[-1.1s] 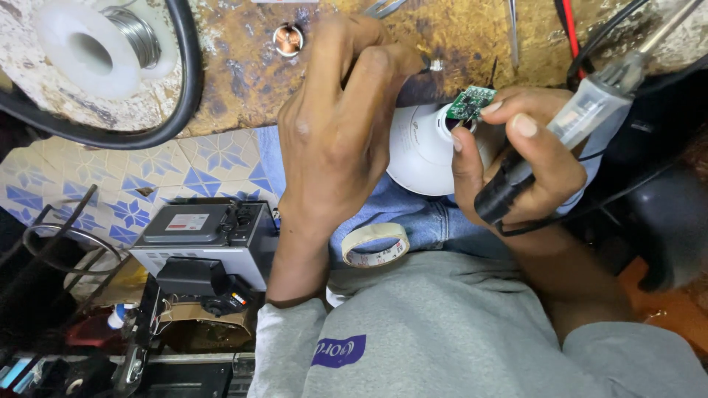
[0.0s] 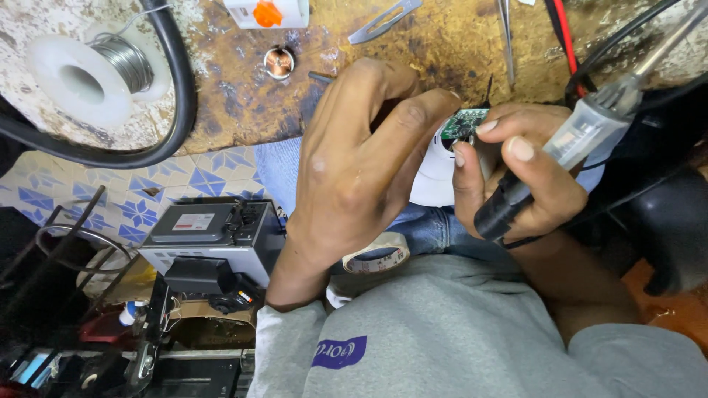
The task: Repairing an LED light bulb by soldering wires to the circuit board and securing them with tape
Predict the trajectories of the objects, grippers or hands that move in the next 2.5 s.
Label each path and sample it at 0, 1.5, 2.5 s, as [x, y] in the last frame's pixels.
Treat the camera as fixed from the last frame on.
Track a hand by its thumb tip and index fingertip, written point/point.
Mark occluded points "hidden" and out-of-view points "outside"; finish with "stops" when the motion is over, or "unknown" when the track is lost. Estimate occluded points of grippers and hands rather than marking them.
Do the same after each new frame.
soldering iron: [586, 133] [590, 140] [571, 197]
white LED bulb with green circuit board: [445, 164] [427, 144] [458, 160]
black tweezers: [326, 80] [341, 107] [348, 120]
small silver component: hidden [410, 99] [436, 123]
left hand: [441, 113]/[449, 99] [376, 100]/[389, 79] [393, 153]/[407, 139]
right hand: [469, 149]/[523, 149] [483, 156]/[533, 151] [484, 224]/[504, 231]

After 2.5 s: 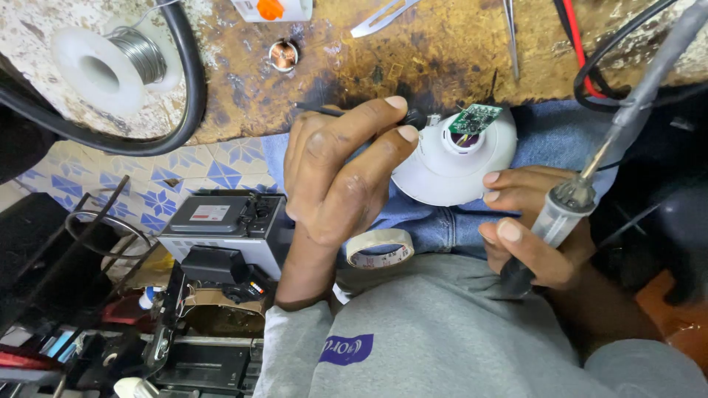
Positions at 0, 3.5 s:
white LED bulb with green circuit board: [456, 155] [414, 166]
black tweezers: [348, 114] [380, 71]
left hand: [392, 147]/[406, 133] [412, 104]/[435, 92]

